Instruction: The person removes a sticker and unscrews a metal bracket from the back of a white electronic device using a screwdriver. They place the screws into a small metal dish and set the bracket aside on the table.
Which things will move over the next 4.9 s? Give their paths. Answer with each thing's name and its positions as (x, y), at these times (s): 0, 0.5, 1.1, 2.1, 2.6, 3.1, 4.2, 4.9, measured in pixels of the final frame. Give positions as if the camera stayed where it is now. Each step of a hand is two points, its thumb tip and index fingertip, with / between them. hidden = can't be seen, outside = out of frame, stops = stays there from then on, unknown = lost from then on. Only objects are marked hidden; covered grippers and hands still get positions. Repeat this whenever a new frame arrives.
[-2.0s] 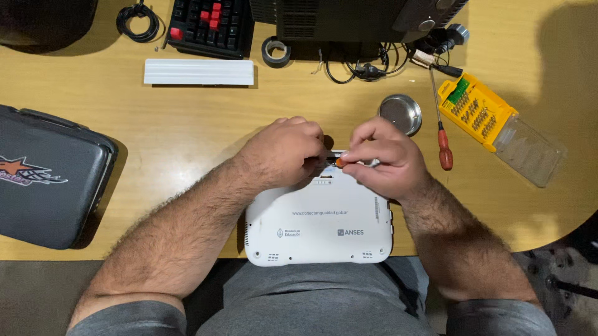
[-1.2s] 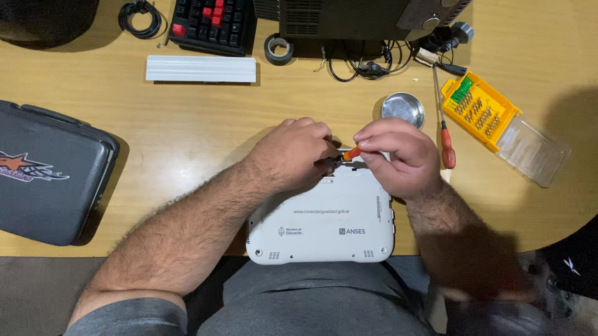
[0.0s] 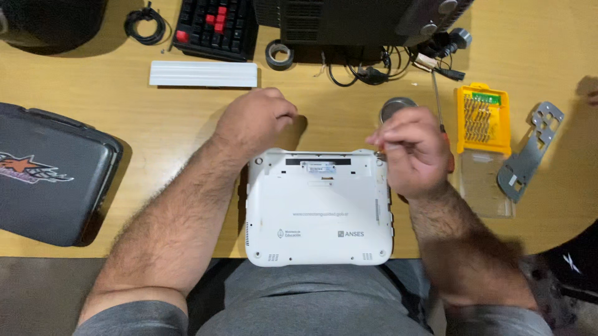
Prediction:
small red and orange screwdriver: (381, 147) (364, 152) (342, 158) (343, 157) hidden hidden (538, 212) (546, 205)
gray metal bracket with cutouts: (530, 151) (530, 151) (530, 151) (530, 151) (530, 151) (530, 151) (553, 159) (561, 162)
left hand: (289, 120)/(292, 118) (315, 133)/(313, 128) (338, 186)/(330, 177) (332, 171)/(329, 173) (321, 152)/(320, 153) (316, 147)/(313, 146) stops
right hand: (392, 135)/(387, 139) (364, 149)/(362, 148) (341, 176)/(331, 172) (343, 170)/(341, 169) (415, 140)/(410, 139) (414, 124)/(413, 118) (509, 207)/(523, 187) (510, 199)/(532, 201)

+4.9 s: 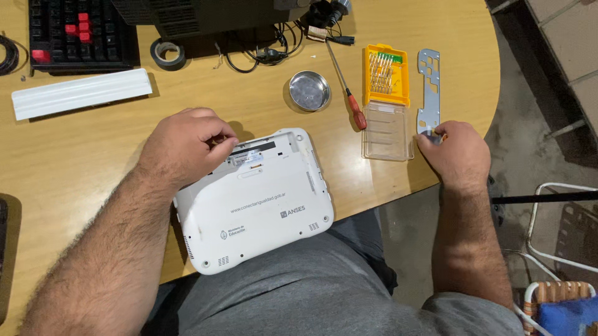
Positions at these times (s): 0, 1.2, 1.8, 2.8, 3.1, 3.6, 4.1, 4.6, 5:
small red and orange screwdriver: (444, 136) (417, 174) (377, 187) (404, 182) (402, 187) (404, 190) (405, 190) (393, 185) (404, 191)
gray metal bracket with cutouts: (429, 95) (331, 142) (286, 155) (326, 153) (319, 153) (317, 159) (199, 147) outside (47, 39)
left hand: (231, 139)/(232, 138) (248, 146)/(250, 108) (218, 121)/(231, 127) (243, 146)/(249, 121) (238, 139)/(242, 119) (240, 141)/(243, 123) (94, 150)/(85, 136) outside outside
right hand: (417, 139)/(434, 136) (393, 173)/(391, 162) (360, 184)/(358, 178) (389, 164)/(389, 166) (370, 192)/(395, 152) (383, 182)/(403, 156) (387, 181)/(388, 177) (373, 177)/(375, 170) (386, 186)/(391, 173)

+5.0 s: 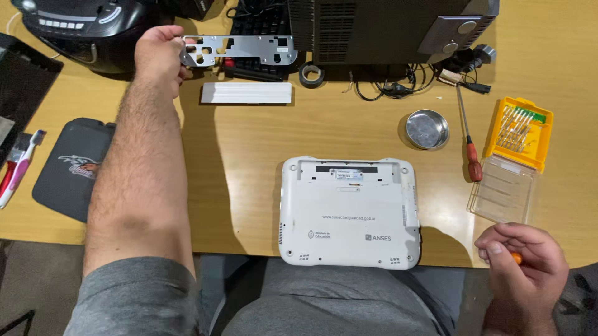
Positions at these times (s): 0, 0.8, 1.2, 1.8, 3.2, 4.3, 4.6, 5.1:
small red and orange screwdriver: (515, 258) (402, 186) (345, 151) (316, 158) (309, 159) (298, 162) (298, 164) (303, 164)
left hand: (179, 41)/(182, 32) (270, 86)/(273, 80) (300, 140)/(307, 139) (291, 159)/(297, 158) (291, 167)/(293, 163) (291, 162)/(293, 159) stops
right hand: (492, 244)/(502, 232) (421, 225)/(431, 216) (341, 155)/(344, 143) (309, 166)/(310, 153) (308, 160)/(306, 147) (302, 162)/(290, 156) (302, 164)/(294, 163) (304, 163)/(291, 161)

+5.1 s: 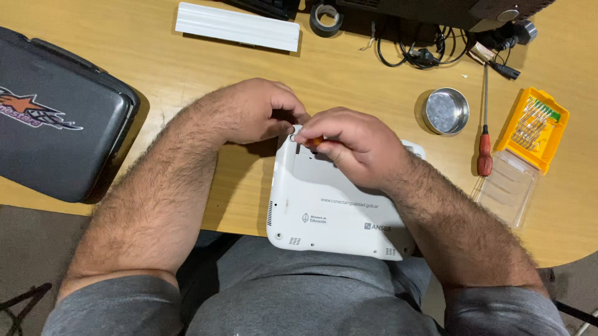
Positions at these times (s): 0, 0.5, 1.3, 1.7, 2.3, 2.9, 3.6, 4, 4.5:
left hand: (291, 131)/(297, 126) (306, 140)/(311, 138) (312, 153)/(297, 145) (321, 153)/(306, 132) (313, 154)/(299, 137) (304, 141)/(313, 134) (311, 148)/(308, 138) (319, 153)/(306, 132) (313, 147)/(310, 138)
right hand: (316, 143)/(300, 137) (323, 134)/(304, 137) (323, 140)/(299, 139) (309, 152)/(305, 140) (320, 145)/(305, 132) (322, 131)/(312, 120) (324, 133)/(308, 124) (317, 145)/(308, 126) (326, 137)/(309, 117)

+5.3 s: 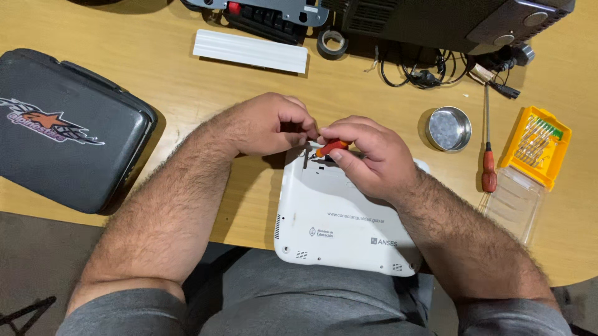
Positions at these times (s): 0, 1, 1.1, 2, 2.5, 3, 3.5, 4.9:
small red and orange screwdriver: (331, 147) (340, 145) (340, 143) (312, 105) (335, 112) (386, 130) (402, 160) (410, 165)
left hand: (305, 143)/(308, 138) (331, 153)/(333, 143) (330, 152)/(333, 142) (324, 121)/(325, 108) (336, 131)/(337, 121) (377, 130)/(383, 125) (380, 154)/(393, 147) (327, 147)/(326, 145)
right hand: (332, 150)/(323, 132) (336, 149)/(332, 126) (338, 148)/(336, 124) (337, 138)/(340, 135) (469, 123)/(467, 119) (466, 118)/(465, 112) (397, 174)/(403, 150) (400, 172)/(406, 159)

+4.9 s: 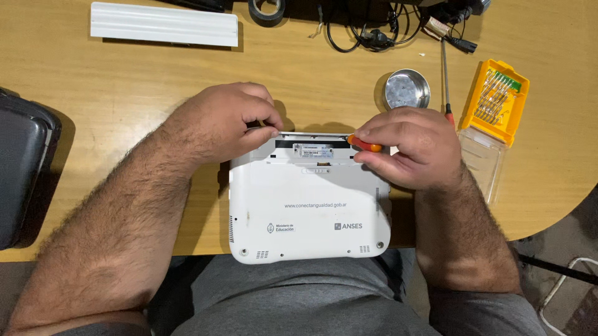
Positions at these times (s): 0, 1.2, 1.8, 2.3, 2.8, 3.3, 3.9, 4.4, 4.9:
small red and orange screwdriver: (363, 143) (366, 137) (366, 133) (369, 133) (368, 136) (366, 139) (362, 136) (370, 132) (373, 131)
left hand: (273, 131)/(273, 130) (274, 132)/(272, 131) (274, 132)/(273, 131) (273, 133)/(274, 132) (361, 138)/(368, 139) (370, 147)/(360, 129) (361, 144)/(354, 123) (355, 141)/(352, 127) (358, 139)/(373, 104)
right hand: (353, 153)/(358, 136) (371, 140)/(361, 129) (382, 129)/(354, 124) (378, 131)/(376, 117) (382, 130)/(369, 131) (364, 144)/(361, 129) (365, 137)/(363, 129) (359, 144)/(366, 121) (374, 133)/(370, 115)

